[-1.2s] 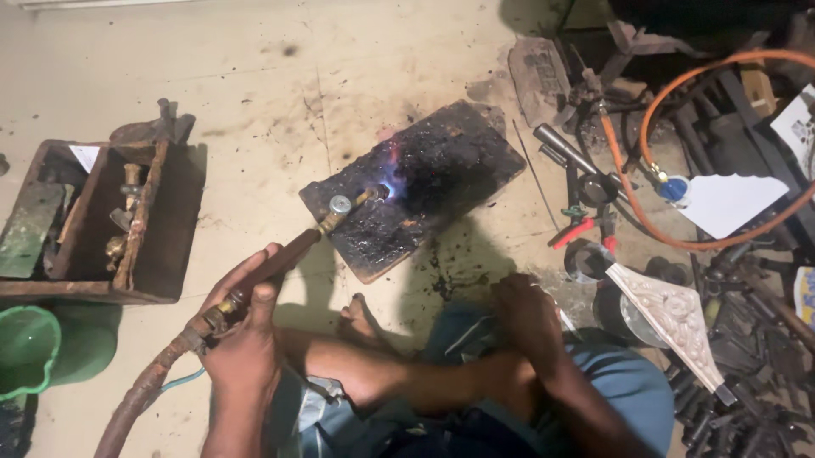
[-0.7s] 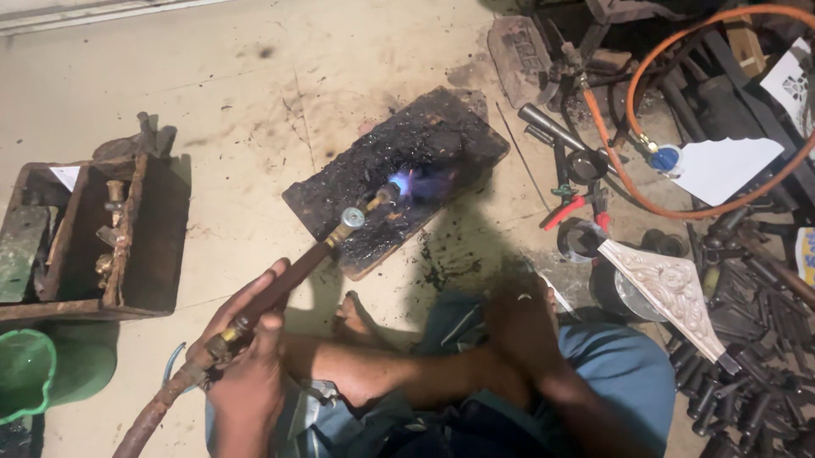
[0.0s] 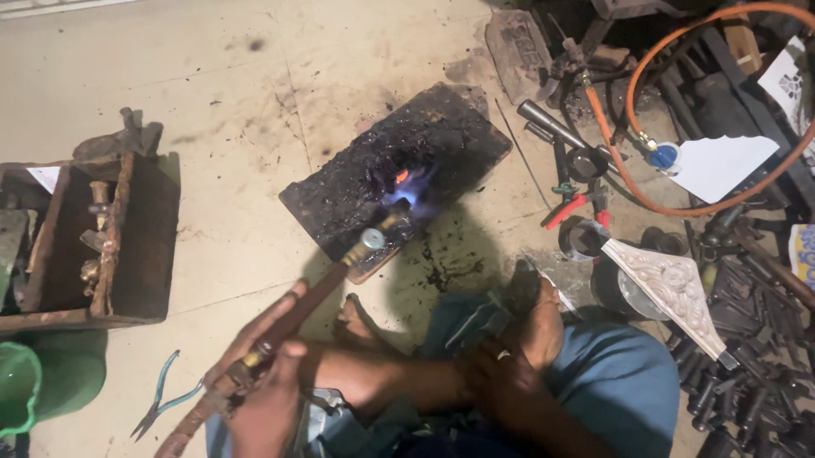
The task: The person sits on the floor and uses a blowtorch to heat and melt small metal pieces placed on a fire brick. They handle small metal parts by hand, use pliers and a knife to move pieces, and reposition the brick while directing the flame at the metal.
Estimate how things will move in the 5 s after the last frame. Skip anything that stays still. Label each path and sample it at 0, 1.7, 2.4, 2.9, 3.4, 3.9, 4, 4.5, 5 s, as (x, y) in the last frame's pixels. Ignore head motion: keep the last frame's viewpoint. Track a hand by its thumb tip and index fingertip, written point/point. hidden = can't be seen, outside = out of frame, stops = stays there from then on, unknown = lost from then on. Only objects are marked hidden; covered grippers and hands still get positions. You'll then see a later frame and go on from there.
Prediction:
brass blowtorch with brown handle: (315, 298) (368, 266) (288, 288) (301, 284) (312, 268) (311, 262) (310, 262) (304, 267) (313, 278)
thin metal rod: (522, 154) (517, 164) (456, 242) (445, 221) (466, 212) (461, 215) (459, 215) (474, 209) (482, 228)
left hand: (312, 340)/(289, 301) (314, 313)/(298, 276) (275, 343)/(259, 301) (298, 328)/(280, 291) (310, 301)/(291, 269) (309, 296)/(292, 262) (307, 296)/(290, 262) (302, 301)/(285, 268) (308, 313)/(292, 280)
right hand: (471, 394)/(467, 369) (522, 210)/(527, 207) (489, 286)/(483, 270) (462, 256)/(454, 237) (489, 233)/(484, 234) (487, 234)/(486, 246) (486, 235)/(481, 236) (508, 241)/(503, 221) (524, 265)/(518, 248)

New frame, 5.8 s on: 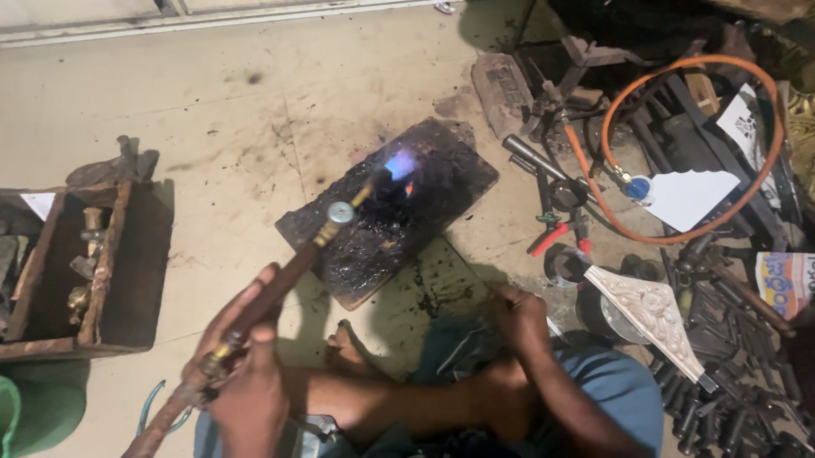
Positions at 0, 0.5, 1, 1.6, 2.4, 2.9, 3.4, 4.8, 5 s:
brass blowtorch with brown handle: (284, 282) (284, 287) (274, 295) (294, 295) (285, 297) (271, 299) (254, 313) (281, 317) (281, 317)
thin metal rod: (463, 260) (446, 249) (444, 253) (461, 249) (469, 221) (445, 258) (429, 281) (426, 261) (440, 267)
left hand: (276, 322)/(259, 289) (271, 328)/(256, 296) (263, 334)/(249, 304) (282, 336)/(267, 303) (271, 342)/(258, 306) (254, 340)/(242, 309) (236, 361)/(226, 326) (260, 368)/(250, 329) (263, 369)/(252, 330)
right hand: (496, 297)/(490, 284) (475, 288)/(466, 269) (465, 287)/(461, 272) (476, 284)/(474, 271) (489, 247)/(485, 231) (471, 292)/(462, 279) (463, 328)/(458, 321) (448, 297)/(442, 276) (458, 303)/(455, 285)

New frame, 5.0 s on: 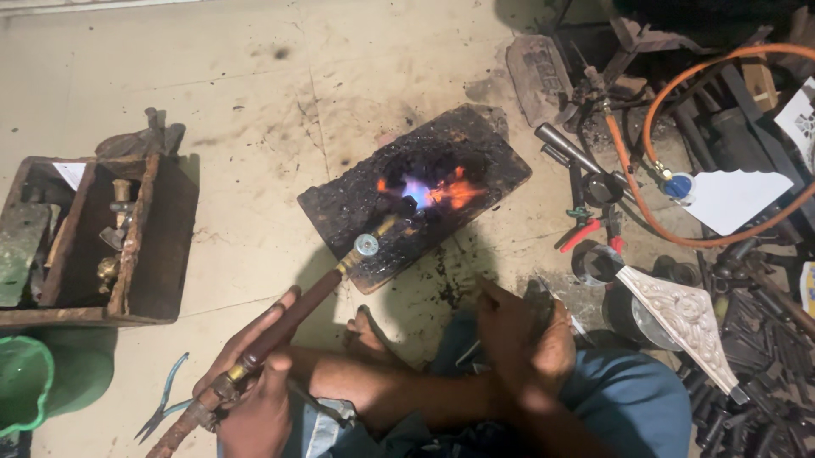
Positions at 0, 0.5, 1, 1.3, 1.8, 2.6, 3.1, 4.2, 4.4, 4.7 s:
brass blowtorch with brown handle: (308, 302) (312, 311) (303, 306) (259, 304) (253, 299) (287, 296) (302, 295) (250, 290) (254, 293) (298, 294)
thin metal rod: (465, 257) (463, 266) (462, 262) (460, 250) (453, 231) (492, 212) (463, 240) (484, 245) (479, 246) (467, 247)
left hand: (291, 354)/(278, 312) (294, 364)/(282, 322) (271, 365)/(263, 324) (218, 373)/(219, 329) (216, 358)/(213, 316) (259, 355)/(254, 312) (278, 343)/(272, 307) (203, 358)/(208, 311) (217, 354)/(216, 312) (268, 345)/(263, 306)
right hand: (481, 296)/(478, 276) (480, 300)/(477, 284) (475, 306)/(474, 285) (477, 295)/(475, 278) (466, 257)/(465, 241) (504, 245)/(502, 230) (477, 278)/(470, 257) (515, 283)/(508, 270) (502, 278)/(499, 270) (485, 280)/(481, 262)

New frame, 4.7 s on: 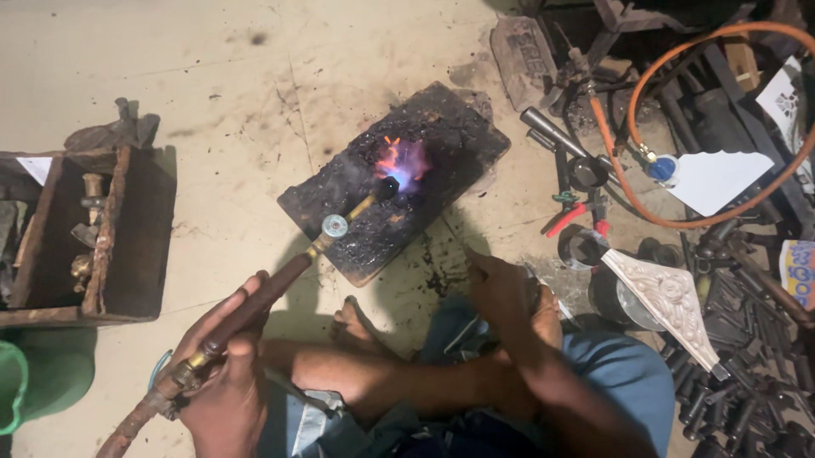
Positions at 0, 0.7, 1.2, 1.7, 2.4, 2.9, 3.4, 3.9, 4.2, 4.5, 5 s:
brass blowtorch with brown handle: (276, 286) (242, 291) (223, 299) (198, 295) (207, 308) (220, 318) (249, 305) (231, 300) (229, 307) (243, 299) (269, 288)
thin metal rod: (453, 234) (435, 245) (465, 229) (447, 194) (442, 244) (429, 256) (461, 222) (415, 243) (423, 241) (434, 238) (454, 233)
left hand: (246, 340)/(240, 300) (212, 345)/(205, 303) (190, 360)/(188, 318) (159, 362)/(159, 318) (173, 368)/(170, 328) (181, 393)/(181, 346) (222, 360)/(217, 320) (200, 361)/(195, 317) (198, 366)/(193, 321) (215, 358)/(210, 314) (238, 346)/(234, 304)
right hand: (471, 267)/(467, 249) (454, 288)/(450, 265) (496, 278)/(491, 273) (465, 217)/(458, 211) (476, 283)/(466, 256) (444, 297)/(435, 277) (479, 264)/(480, 263) (438, 280)/(432, 262) (440, 274)/(438, 257) (452, 268)/(450, 253) (470, 268)/(471, 255)

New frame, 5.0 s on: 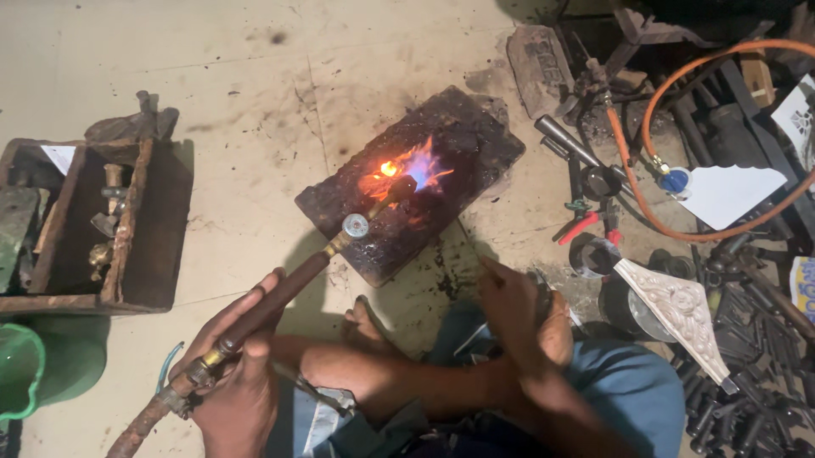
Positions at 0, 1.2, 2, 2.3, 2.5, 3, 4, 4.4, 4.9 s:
brass blowtorch with brown handle: (294, 284) (285, 273) (251, 280) (284, 271) (309, 273) (295, 270) (272, 276) (301, 274) (296, 271)
thin metal rod: (467, 237) (485, 206) (416, 225) (463, 227) (479, 245) (475, 236) (450, 215) (466, 219) (470, 229)
left hand: (265, 339)/(258, 298) (265, 321)/(255, 282) (224, 336)/(212, 294) (265, 318)/(253, 282) (285, 316)/(275, 278) (273, 318)/(262, 282) (245, 329)/(235, 287) (271, 326)/(263, 286) (266, 324)/(260, 282)
right hand: (482, 272)/(483, 260) (498, 233)/(493, 233) (420, 245)/(420, 238) (462, 256)/(456, 250) (489, 281)/(489, 274) (498, 262)/(493, 254) (460, 235)/(462, 225) (481, 243)/(481, 231) (482, 250)/(484, 239)

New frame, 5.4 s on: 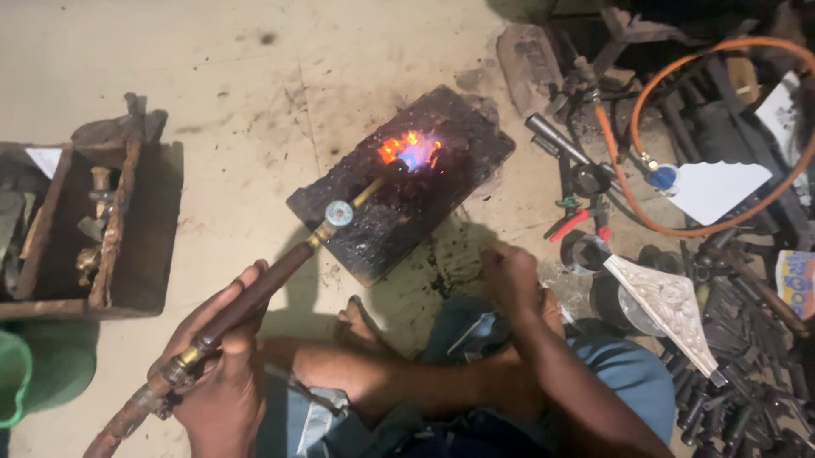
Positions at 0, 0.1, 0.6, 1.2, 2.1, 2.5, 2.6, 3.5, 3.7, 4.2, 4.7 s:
brass blowtorch with brown handle: (278, 276) (276, 276) (278, 285) (271, 286) (287, 296) (286, 312) (285, 309) (290, 308) (260, 294) (241, 288) (268, 275)
thin metal rod: (467, 229) (464, 223) (455, 234) (476, 244) (456, 237) (462, 236) (466, 236) (459, 242) (458, 235) (440, 218) (479, 203)
left hand: (243, 331)/(236, 289) (241, 331)/(236, 291) (247, 342)/(242, 299) (245, 339)/(238, 300) (260, 350)/(252, 309) (262, 365)/(251, 324) (261, 363)/(249, 323) (265, 363)/(252, 320) (232, 351)/(225, 312) (210, 345)/(202, 303) (238, 329)/(231, 288)
right hand: (485, 246)/(484, 237) (477, 249)/(478, 241) (472, 277)/(469, 264) (505, 294)/(500, 279) (473, 266)/(468, 254) (487, 276)/(486, 275) (499, 285)/(498, 288) (486, 270)/(480, 258) (477, 258)/(472, 247) (449, 242)/(452, 234) (491, 228)/(487, 218)

